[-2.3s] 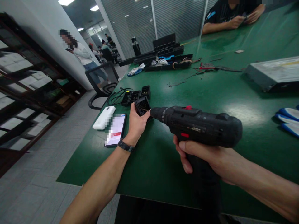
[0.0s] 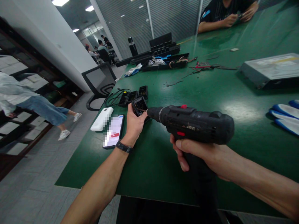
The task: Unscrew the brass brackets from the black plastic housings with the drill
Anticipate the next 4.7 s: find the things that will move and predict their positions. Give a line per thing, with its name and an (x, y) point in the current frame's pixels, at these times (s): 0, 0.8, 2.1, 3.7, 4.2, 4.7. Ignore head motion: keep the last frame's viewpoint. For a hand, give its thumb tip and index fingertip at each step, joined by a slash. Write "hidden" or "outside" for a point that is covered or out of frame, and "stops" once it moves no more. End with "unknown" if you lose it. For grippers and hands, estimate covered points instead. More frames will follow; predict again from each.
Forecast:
black cordless drill: (193, 127) (192, 127) (193, 123) (198, 111) (189, 122) (187, 125)
black plastic housing: (139, 106) (139, 106) (131, 106) (137, 116) (141, 112) (145, 109)
left hand: (149, 110)/(140, 103) (149, 110)/(140, 103) (145, 109)/(136, 105) (157, 110)/(155, 113) unknown
right hand: (172, 147)/(172, 146) (172, 147)/(172, 145) (177, 139)/(175, 139) (203, 123)/(205, 121) (203, 128)/(202, 126) (202, 136)/(195, 125)

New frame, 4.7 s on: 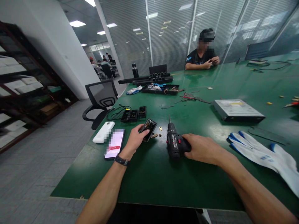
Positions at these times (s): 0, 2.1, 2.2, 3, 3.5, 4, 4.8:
black plastic housing: (148, 129) (150, 122) (150, 129) (204, 108) (205, 106) (207, 110) (207, 110)
left hand: (150, 130)/(149, 126) (148, 124)/(145, 120) (150, 126)/(150, 124) (161, 134)/(157, 128) (159, 135)/(163, 133) (148, 125)/(152, 127) (136, 120)/(140, 123)
right hand: (187, 152)/(182, 144) (153, 125)/(153, 107) (153, 137)/(149, 119) (201, 113)/(206, 110) (205, 111)/(211, 107) (149, 116)/(150, 111) (144, 122)/(147, 118)

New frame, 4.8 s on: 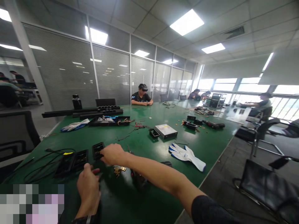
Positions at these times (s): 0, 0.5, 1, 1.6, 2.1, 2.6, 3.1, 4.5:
black plastic housing: (99, 151) (101, 162) (115, 172) (116, 168) (112, 167) (111, 166) (113, 168) (104, 170)
right hand: (101, 162)/(104, 156) (109, 172)/(110, 172) (114, 172)/(111, 160) (122, 162)/(123, 158) (119, 168)/(114, 161) (118, 169)/(113, 164) (116, 169)/(114, 171) (120, 173)/(114, 165)

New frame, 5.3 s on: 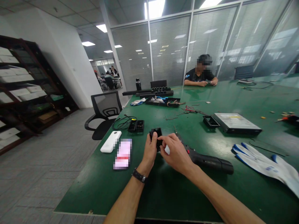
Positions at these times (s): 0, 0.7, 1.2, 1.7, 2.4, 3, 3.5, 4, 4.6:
black cordless drill: (194, 157) (194, 157) (194, 157) (184, 154) stops
black plastic housing: (156, 138) (159, 138) (159, 138) (155, 138) (151, 138) stops
right hand: (163, 145)/(157, 140) (163, 145)/(157, 145) (162, 145)/(155, 144) (179, 152)/(176, 144) (201, 164)/(189, 147) unknown

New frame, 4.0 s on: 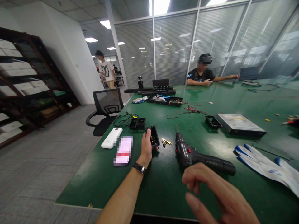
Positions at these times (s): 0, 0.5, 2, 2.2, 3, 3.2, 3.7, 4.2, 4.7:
black cordless drill: (189, 155) (187, 154) (192, 136) (190, 136) (202, 135) (195, 138) (191, 149) (189, 149) (191, 142)
black plastic housing: (152, 137) (153, 136) hidden (153, 134) (151, 133) (149, 132) (141, 131) (143, 130) (151, 130)
left hand: (150, 129)/(153, 134) (156, 136)/(154, 133) unknown
right hand: (186, 196)/(181, 186) (204, 165)/(193, 151) (186, 134)/(181, 140) (184, 135)/(181, 142) (191, 139)/(184, 136) (188, 143)/(182, 144) (180, 158)/(177, 157) (178, 156)/(174, 156) (182, 148)/(179, 147)

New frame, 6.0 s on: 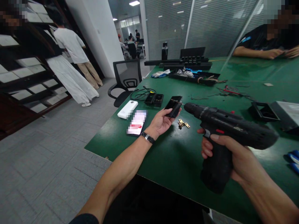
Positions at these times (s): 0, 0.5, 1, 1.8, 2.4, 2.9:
black cordless drill: (224, 129) (221, 130) (218, 131) (208, 135) (206, 136) (205, 135)
black plastic housing: (173, 107) (175, 111) (169, 111) (159, 111) (160, 113) (159, 114)
left hand: (172, 110)/(175, 106) (176, 112)/(182, 110) unknown
right hand: (208, 134)/(200, 131) (205, 134)/(199, 132) (204, 138)/(197, 135) (196, 145)/(188, 141) (195, 146)/(189, 143) (195, 148)/(190, 144)

